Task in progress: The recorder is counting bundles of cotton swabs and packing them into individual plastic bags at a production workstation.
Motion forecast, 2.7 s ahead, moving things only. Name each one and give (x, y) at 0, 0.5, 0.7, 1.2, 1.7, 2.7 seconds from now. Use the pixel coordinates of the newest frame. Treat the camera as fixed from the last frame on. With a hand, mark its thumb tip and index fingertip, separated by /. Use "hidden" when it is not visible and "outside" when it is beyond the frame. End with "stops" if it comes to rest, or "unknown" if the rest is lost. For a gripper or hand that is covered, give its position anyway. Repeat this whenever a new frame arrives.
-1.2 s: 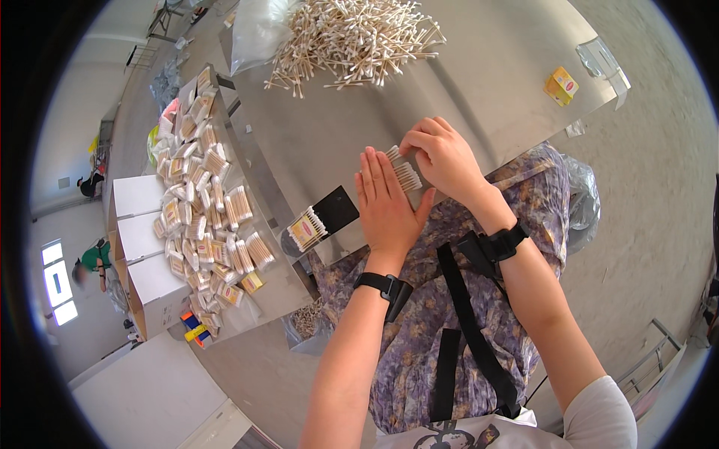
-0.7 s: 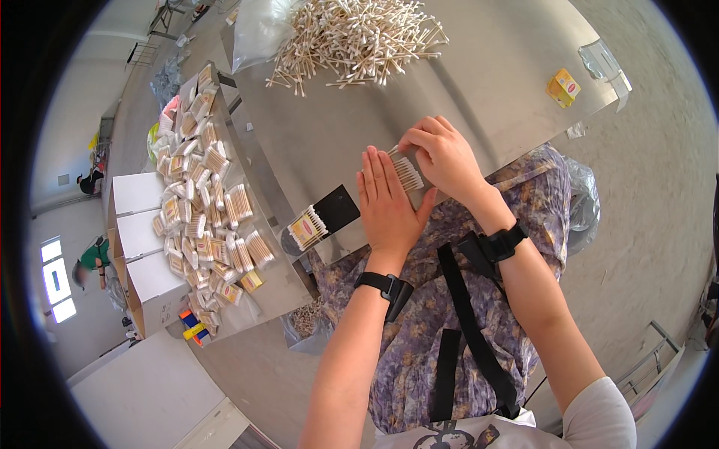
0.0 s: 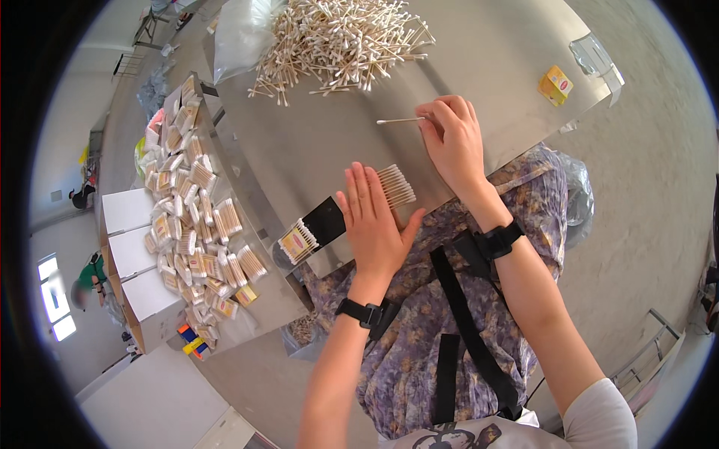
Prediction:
row of cotton swabs: (392, 187) (385, 196) (380, 198) (378, 204) (379, 202) (338, 212)
black scoop with plastic swab bag: (310, 232) (310, 232) (310, 232) (310, 232) (310, 232) (330, 228)
left hand: (418, 207)/(364, 169) (325, 208)/(323, 173) (324, 210)/(331, 173) (325, 234)/(323, 196) (329, 221)/(328, 183) (281, 228)/(280, 224)
right hand: (423, 123)/(422, 117) (417, 152)/(401, 134) (411, 157)/(393, 136) (383, 168)/(363, 134) (374, 175)/(360, 141) (329, 184)/(309, 156)

